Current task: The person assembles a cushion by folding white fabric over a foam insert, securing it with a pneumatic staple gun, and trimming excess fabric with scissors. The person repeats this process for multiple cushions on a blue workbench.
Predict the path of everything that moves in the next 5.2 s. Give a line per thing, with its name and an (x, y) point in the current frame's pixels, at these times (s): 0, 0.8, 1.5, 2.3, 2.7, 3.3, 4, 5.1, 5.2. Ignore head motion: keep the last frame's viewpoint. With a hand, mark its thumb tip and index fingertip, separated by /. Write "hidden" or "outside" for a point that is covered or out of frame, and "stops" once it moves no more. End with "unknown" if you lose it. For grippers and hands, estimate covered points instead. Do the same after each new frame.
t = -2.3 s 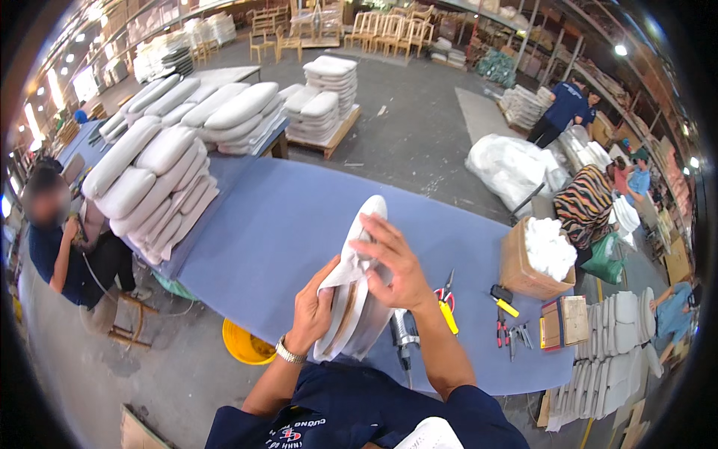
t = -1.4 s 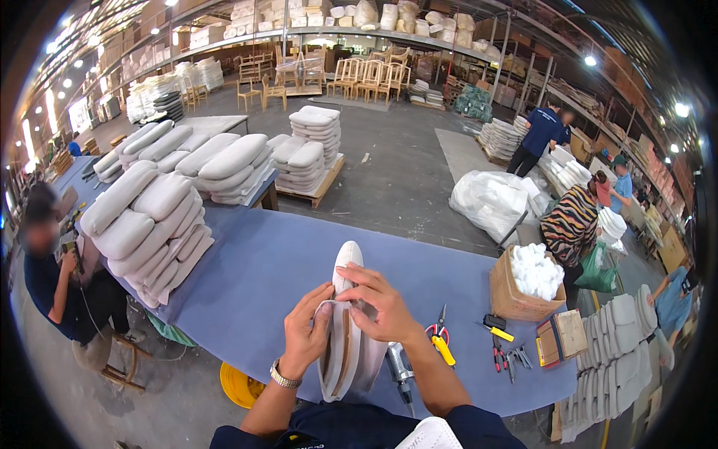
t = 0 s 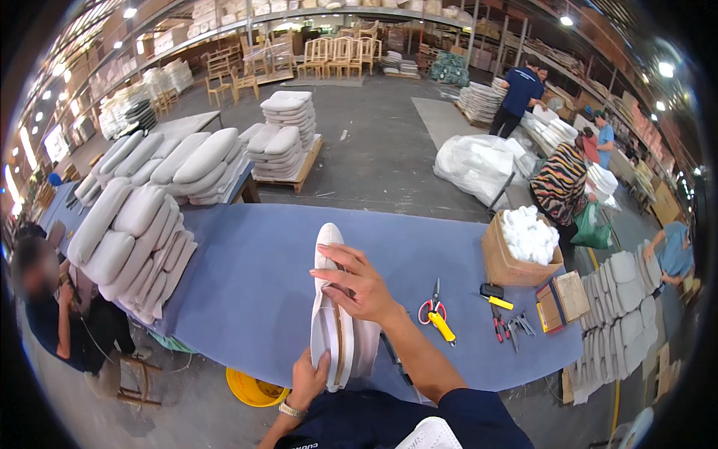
light grey fabric-covered cushion: (337, 309) (330, 313) (340, 300) (333, 297) (332, 286) (330, 283) (332, 283) (343, 290) (344, 287)
silver pneumatic staple gun: (395, 354) (395, 354) (395, 354) (395, 354) (395, 354) (395, 354) (395, 354) (407, 343) (406, 339)
left hand: (326, 352)/(322, 346) (310, 308)/(310, 317) (337, 245)/(344, 247) (342, 247)/(349, 247) (343, 252)/(351, 249) (344, 236)/(356, 241) (357, 241)/(364, 240) (358, 254)/(360, 238) (359, 253)/(361, 237)
right hand: (326, 285)/(318, 275) (333, 242)/(332, 243) (352, 238)/(347, 242) (360, 241)/(356, 247) (366, 240)/(359, 253) (357, 243)/(348, 253) (359, 245)/(351, 260) (397, 354)/(415, 338) (396, 348)/(414, 335)

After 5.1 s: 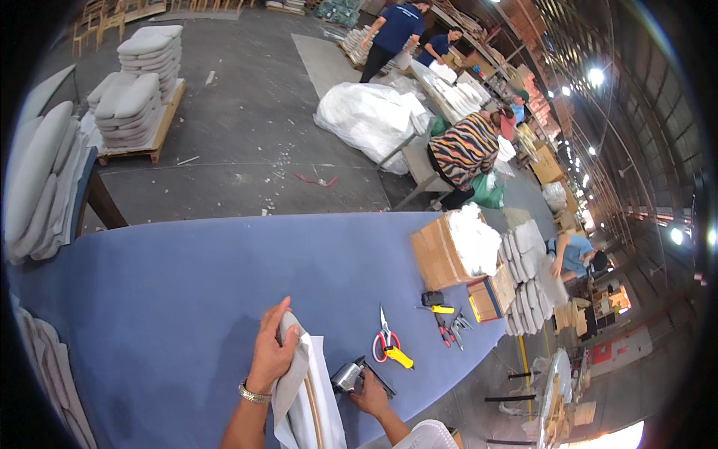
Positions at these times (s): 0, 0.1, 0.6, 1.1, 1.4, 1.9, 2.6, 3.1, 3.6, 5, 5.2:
light grey fabric-covered cushion: (303, 393) (303, 389) (297, 391) (295, 387) (293, 385) (300, 394) (304, 395) (302, 401) (284, 445) outside outside
silver pneumatic staple gun: (357, 378) (357, 378) (373, 342) (360, 338) (361, 338) (361, 332) (367, 332) (343, 333) (352, 376) (390, 443) (390, 443)
left hand: (296, 330)/(288, 301) (298, 330)/(290, 299) (305, 336)/(292, 299) (307, 342)/(296, 299) (307, 347)/(297, 298) (306, 296)/(313, 316) (310, 297)/(307, 320) (294, 289)/(302, 311) (275, 328)/(291, 371) outside outside
right hand: (352, 394)/(363, 371) (354, 393)/(363, 370) (359, 351)/(345, 317) (352, 353)/(325, 316) (355, 357)/(320, 315) (346, 353)/(312, 312) (343, 353)/(310, 310) (335, 353)/(306, 316) (343, 383)/(348, 358) (403, 433)/(371, 439) (369, 419)/(341, 420)

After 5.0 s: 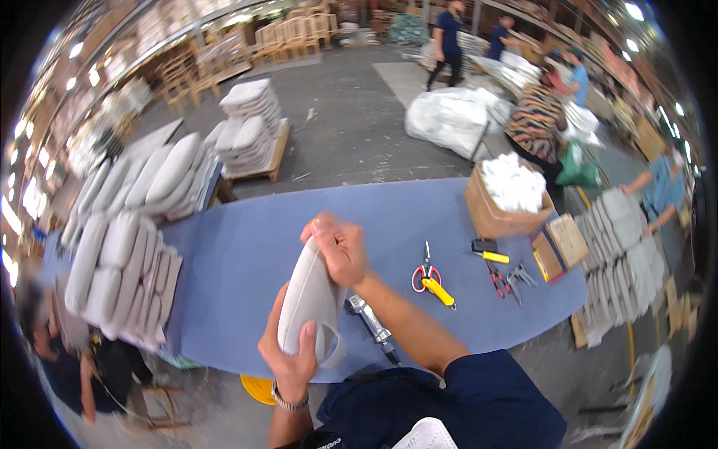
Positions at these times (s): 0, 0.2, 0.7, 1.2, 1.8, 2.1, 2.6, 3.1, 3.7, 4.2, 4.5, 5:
light grey fabric-covered cushion: (312, 297) (313, 292) (291, 284) (330, 263) (333, 276) (335, 280) (302, 275) (278, 306) (305, 338) (341, 339) (337, 340) (349, 339)
left hand: (312, 317)/(286, 289) (311, 308)/(287, 286) (275, 293)/(259, 280) (339, 285)/(294, 256) (355, 320)/(302, 287) (364, 333)/(308, 302) (260, 247)/(276, 248) (185, 299)/(217, 298) (307, 227)/(305, 270) (356, 256)/(354, 280) (342, 283)/(342, 279) (357, 313)/(348, 293)
right hand: (318, 226)/(309, 240) (309, 221)/(306, 237) (275, 211)/(284, 235) (323, 191)/(315, 215) (346, 234)/(334, 240) (346, 233)/(338, 252) (317, 251)/(313, 255) (347, 282)/(342, 288) (333, 357)/(335, 360) (357, 324)/(359, 316) (348, 302)/(353, 278) (364, 293)/(363, 280)

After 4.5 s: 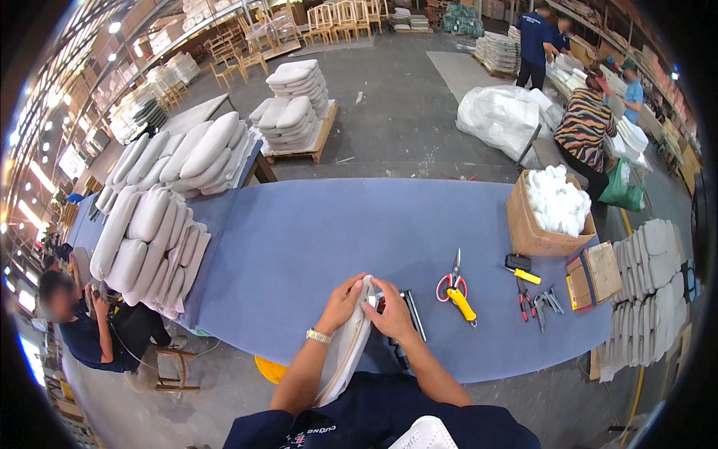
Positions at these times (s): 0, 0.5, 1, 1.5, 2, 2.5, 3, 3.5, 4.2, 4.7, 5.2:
yellow utility knife: (461, 305) (461, 305) (461, 305) (461, 305) (461, 301) (455, 320) (443, 308) (389, 318) (395, 312) (391, 316) (386, 332)
left hand: (363, 283)/(365, 277) (373, 315)/(367, 293) (364, 313)/(371, 298) (366, 308)/(370, 295) (374, 299)/(376, 290) (372, 297)/(369, 293) (371, 298)/(370, 293) (376, 297)/(371, 292) (375, 297)/(372, 294) stops
right hand: (365, 304)/(375, 280) (383, 297)/(385, 283) (379, 305)/(383, 294) (411, 305)/(415, 297) (460, 305)/(467, 301) (465, 309)/(463, 314) (437, 303)/(456, 281) (381, 304)/(384, 297) (390, 288)/(388, 287) (386, 301)/(385, 295) (377, 317)/(381, 314)

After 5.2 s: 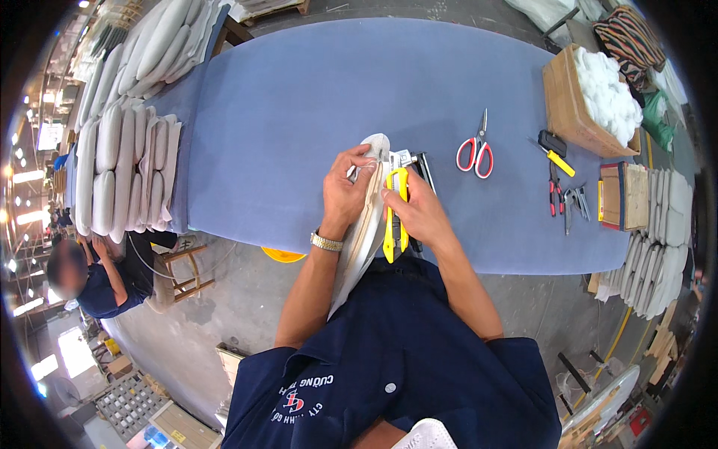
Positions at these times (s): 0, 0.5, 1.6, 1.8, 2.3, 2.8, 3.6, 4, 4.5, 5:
right hand: (383, 193)/(387, 186) (374, 187)/(387, 185) (375, 193)/(380, 185) (375, 191)/(381, 182) (368, 195)/(380, 187) (371, 185)/(380, 181) (371, 183)/(377, 184) (374, 180)/(378, 180) (378, 183)/(377, 184) (381, 190)/(379, 187)

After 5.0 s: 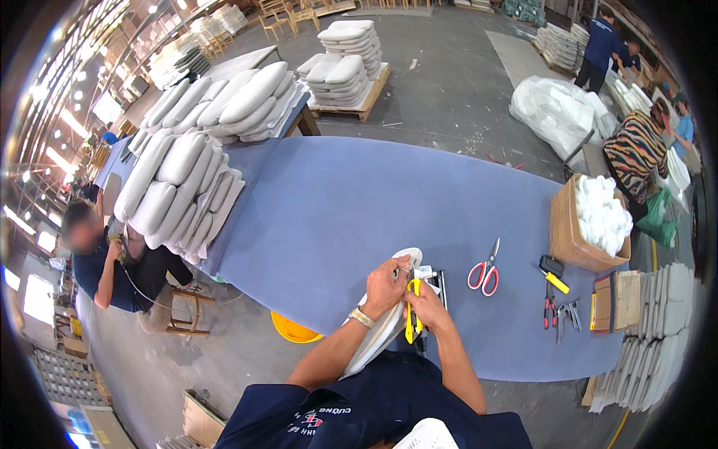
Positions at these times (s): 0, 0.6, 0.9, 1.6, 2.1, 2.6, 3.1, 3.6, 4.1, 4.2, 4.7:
light grey fabric-covered cushion: (384, 312) (383, 312) (383, 312) (388, 312) (380, 312) (379, 317) (379, 288) (354, 277) (339, 277) stops
yellow utility knife: (413, 310) (412, 309) (412, 310) (454, 300) (484, 313) stops
left hand: (405, 269)/(403, 266) (405, 269)/(404, 264) (407, 268)/(404, 264) (408, 268)/(405, 264) (411, 266)/(411, 261) (412, 265)/(410, 262) (414, 253)/(415, 246) (364, 271)/(359, 255) (324, 264)/(322, 261) (323, 263)/(321, 260) (328, 266)/(325, 269)
right hand: (403, 294)/(402, 291) (405, 290)/(407, 287) (406, 290)/(409, 287) (455, 288)/(459, 286) (483, 293)/(492, 283) (421, 271)/(426, 260) (426, 256)/(429, 234) (381, 265)/(382, 229) (350, 264)/(350, 230) (348, 263)/(350, 229) unknown

